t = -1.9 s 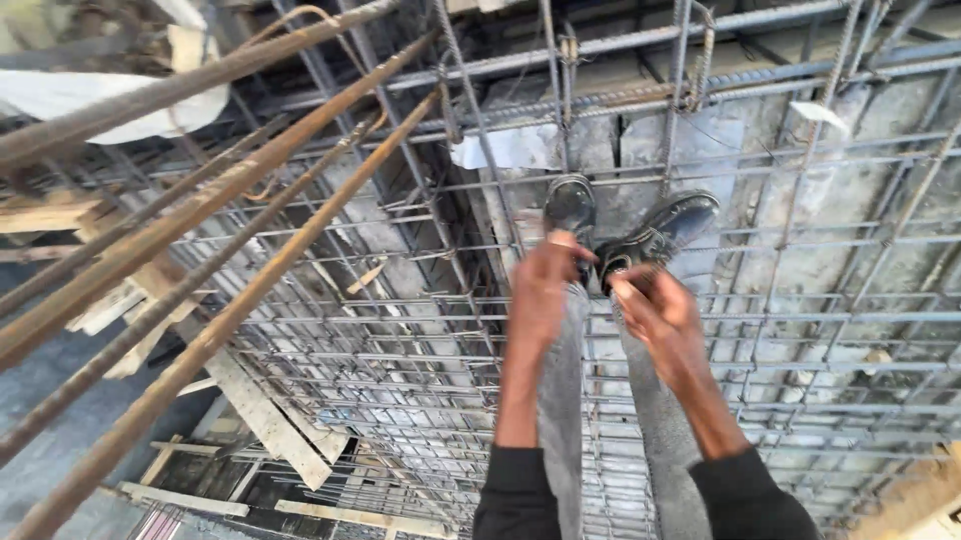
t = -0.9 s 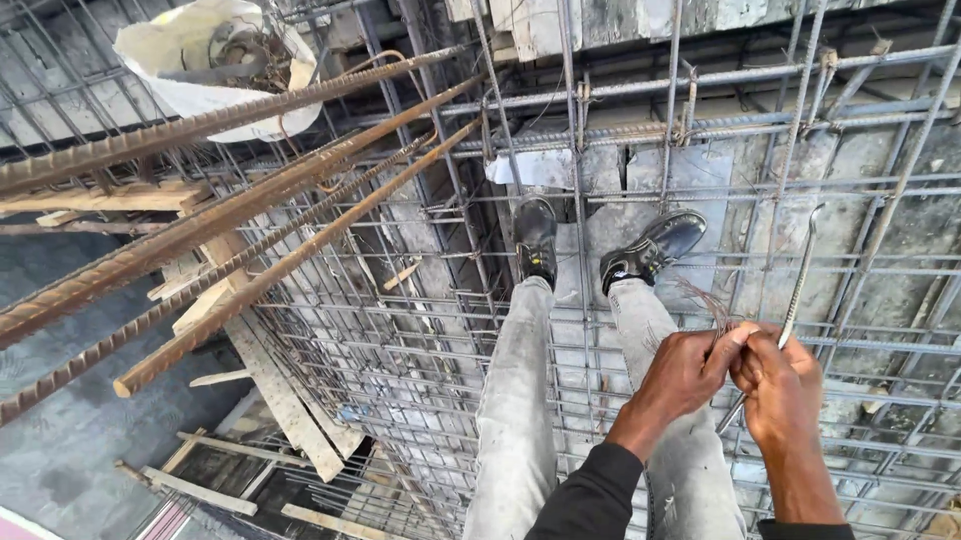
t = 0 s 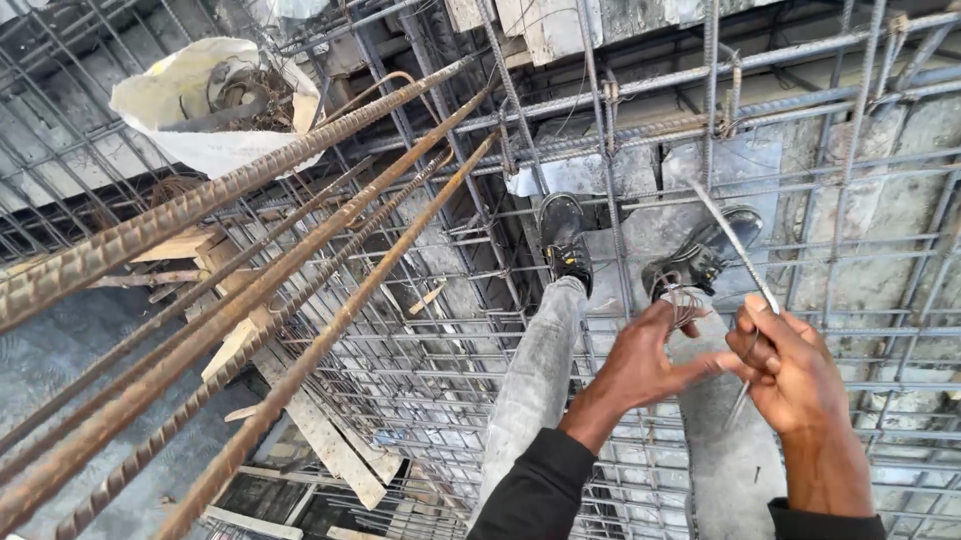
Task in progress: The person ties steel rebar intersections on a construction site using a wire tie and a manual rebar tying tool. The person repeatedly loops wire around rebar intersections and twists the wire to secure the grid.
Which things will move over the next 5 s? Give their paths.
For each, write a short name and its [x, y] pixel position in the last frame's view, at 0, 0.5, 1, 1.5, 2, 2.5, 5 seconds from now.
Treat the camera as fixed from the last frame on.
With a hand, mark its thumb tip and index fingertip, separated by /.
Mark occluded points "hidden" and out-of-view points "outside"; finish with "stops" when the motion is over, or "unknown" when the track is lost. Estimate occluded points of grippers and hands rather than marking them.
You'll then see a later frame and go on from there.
metal rebar tying hook: [763, 288] [741, 285] [708, 232] [761, 236] [758, 197] [711, 212] [733, 250]
bundle of thin tie wires: [673, 307] [650, 324] [647, 321] [641, 297] [646, 294] [631, 295] hidden
left hand: [724, 363]/[705, 314] [696, 342]/[669, 343] [696, 325]/[664, 362] [690, 309]/[682, 304] [671, 295]/[682, 323] [666, 296]/[674, 322] unknown
right hand: [756, 297]/[747, 328] [731, 273]/[722, 294] [673, 299]/[656, 282] [725, 264]/[709, 255] [693, 249]/[709, 250] [706, 250]/[686, 250] [735, 232]/[713, 241]

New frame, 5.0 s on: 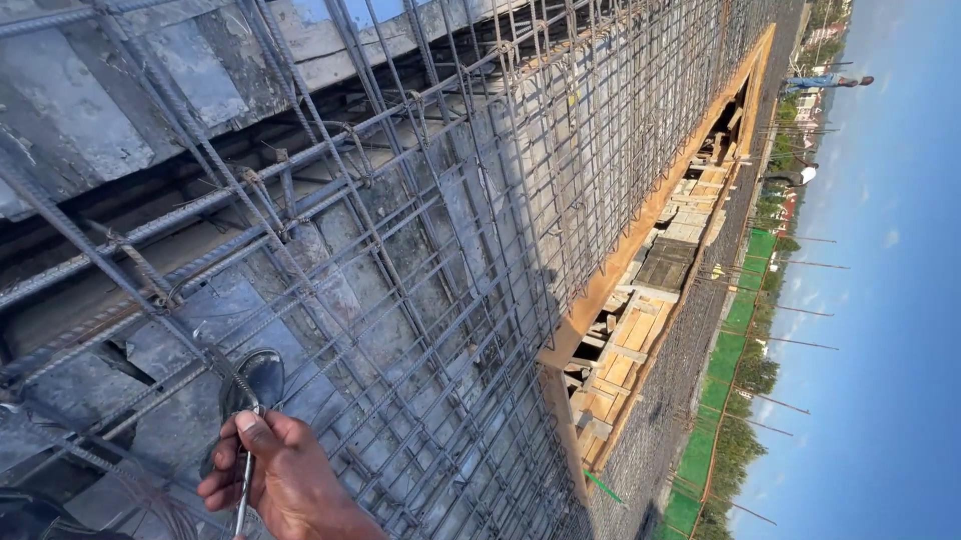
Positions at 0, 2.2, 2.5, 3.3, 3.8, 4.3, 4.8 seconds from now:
metal rebar tying hook: [252, 428] [241, 396] [254, 371] [268, 389] [229, 342] [217, 346] [197, 318]
bundle of thin tie wires: hidden [134, 531] [131, 528] [147, 528] [161, 528] outside outside
right hand: [241, 412]/[225, 434] [217, 420]/[222, 430] [243, 406]/[213, 408] [255, 395]/[242, 413] [244, 441]/[244, 415] [223, 427]/[221, 397] [202, 358]/[194, 391]

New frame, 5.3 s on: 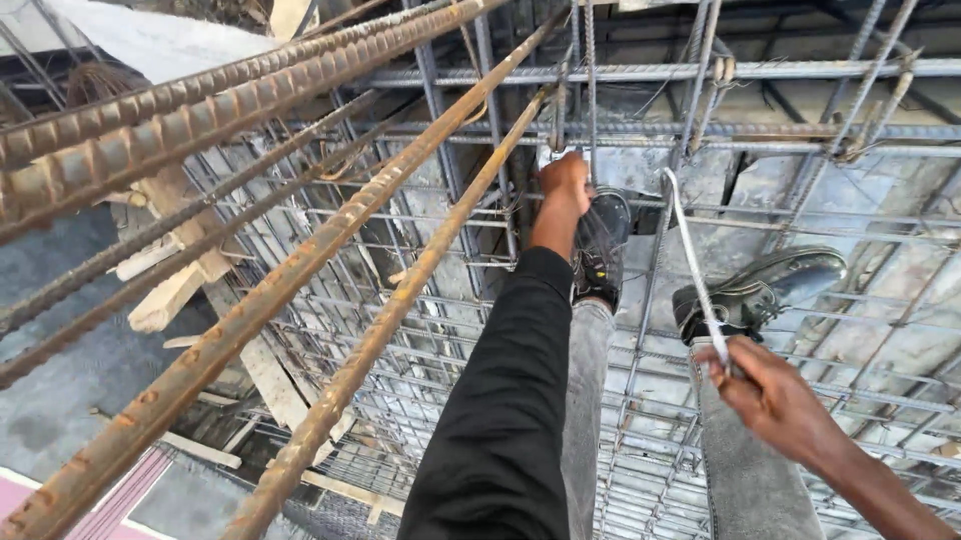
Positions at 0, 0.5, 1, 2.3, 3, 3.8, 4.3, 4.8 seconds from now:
metal rebar tying hook: [700, 288] [710, 186] [722, 146] [730, 151] [712, 110] [716, 135] [684, 157] [604, 257]
left hand: [575, 171]/[573, 170] [572, 159]/[593, 154] [585, 163]/[601, 151] [576, 161]/[584, 153] [585, 166]/[600, 158] [576, 153]/[594, 150] [580, 155]/[597, 154] [587, 163]/[603, 172]
right hand: [721, 378]/[701, 354] [717, 203]/[724, 183] [722, 152]/[740, 157] [703, 144]/[752, 173] [690, 112]/[704, 106] [688, 128]/[712, 149] [672, 146]/[719, 185] [636, 338]/[624, 300]

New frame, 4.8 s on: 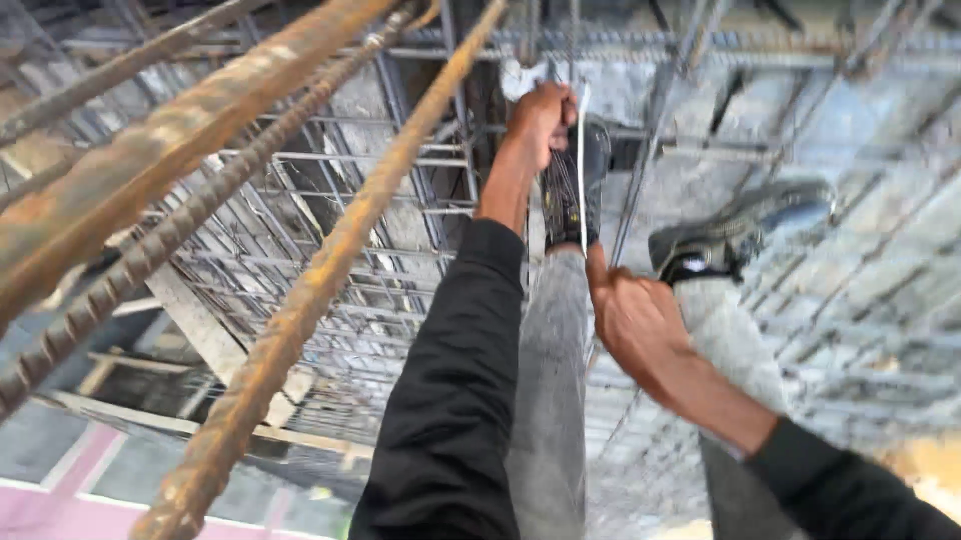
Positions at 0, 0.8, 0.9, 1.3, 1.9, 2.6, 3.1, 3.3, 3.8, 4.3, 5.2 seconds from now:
metal rebar tying hook: [583, 210] [563, 209] [559, 214] [676, 200] [711, 130] [795, 40] [716, 147] [646, 195] [806, 4] [630, 193] [597, 212]
bundle of thin tie wires: [559, 158] [536, 177] [539, 171] [582, 168] [553, 273] [500, 306] [509, 302] [506, 294] [493, 291] [492, 278] [449, 280]
left hand: [558, 97]/[577, 109] [521, 94]/[551, 117] [549, 72]/[561, 98] [610, 64]/[613, 88] [582, 247]/[547, 271] [500, 275]/[547, 274] [503, 272]/[553, 273] [490, 271]/[538, 270] [481, 258]/[531, 263] [488, 250]/[530, 252] [435, 253]/[483, 250]
right hand: [618, 302]/[604, 259] [569, 293]/[561, 271] [571, 294]/[559, 263] [672, 212]/[644, 187] [789, 192]/[814, 215] [830, 89]/[835, 73] [731, 177]/[756, 184] [654, 231]/[673, 234] [854, 25]/[822, 26] [643, 259]/[669, 281] [629, 101]/[626, 139]

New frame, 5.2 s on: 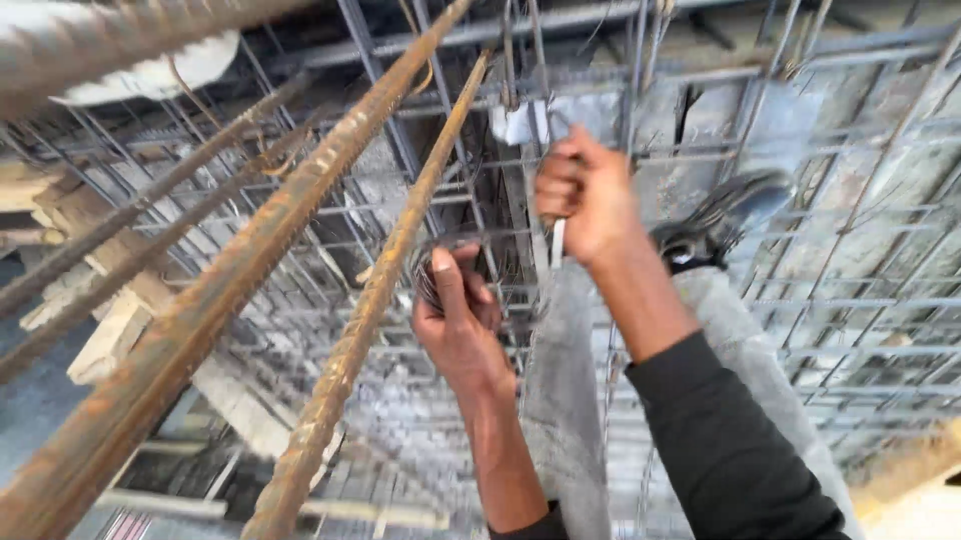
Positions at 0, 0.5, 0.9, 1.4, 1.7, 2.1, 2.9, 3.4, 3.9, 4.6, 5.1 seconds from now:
metal rebar tying hook: [560, 218] [655, 251] [737, 280] [746, 245] [725, 240] [719, 282] [760, 268] [884, 237] [958, 265] [824, 224] [623, 300]
bundle of thin tie wires: [451, 278] [505, 257] [551, 237] [638, 282] [643, 292] [653, 354] [670, 322] [616, 257] [550, 248] [634, 259] [578, 209]
left hand: [437, 258]/[473, 252] [488, 248]/[530, 239] [546, 249]/[580, 249] [684, 296]/[664, 366] [684, 318]/[670, 381] [685, 324]/[673, 400] [689, 275]/[703, 324] [620, 256]/[633, 270] [589, 253]/[589, 254] [695, 257]/[702, 248] [560, 228]/[592, 251]
right hand: [567, 132]/[569, 159] [617, 179]/[625, 172] [765, 323]/[739, 294] [665, 295]/[641, 294] [671, 293]/[658, 292] [696, 321]/[680, 308] [725, 300]/[731, 287] [773, 289]/[784, 274] [842, 323]/[835, 316] [703, 272]/[693, 270] [621, 341]/[613, 373]

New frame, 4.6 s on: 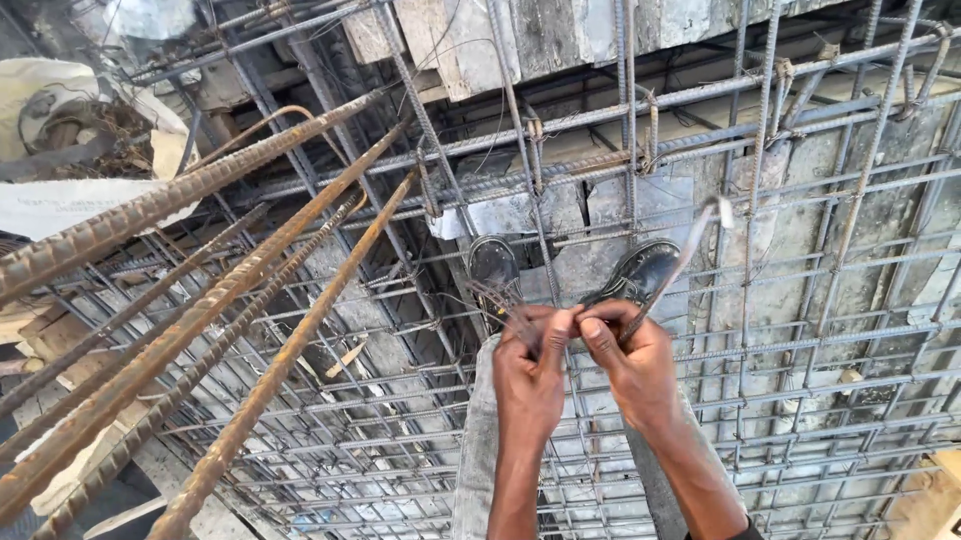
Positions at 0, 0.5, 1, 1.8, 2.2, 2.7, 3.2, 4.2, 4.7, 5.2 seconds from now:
metal rebar tying hook: [668, 278] [530, 358] [492, 406] [681, 369] [890, 399] outside outside outside [924, 304] [803, 249]
bundle of thin tie wires: [518, 322] [474, 285] [450, 340] [628, 358] [762, 377] [780, 405] [797, 431] [905, 387] [759, 115] [605, 152]
left hand: [559, 315]/[576, 307] [459, 303]/[494, 318] [406, 321]/[420, 350] [630, 341]/[652, 353] [812, 389]/[775, 421] unknown
right hand: [584, 327]/[580, 325] [528, 395]/[531, 426] [513, 422]/[503, 436] [638, 417]/[637, 452] [850, 423]/[788, 396] unknown

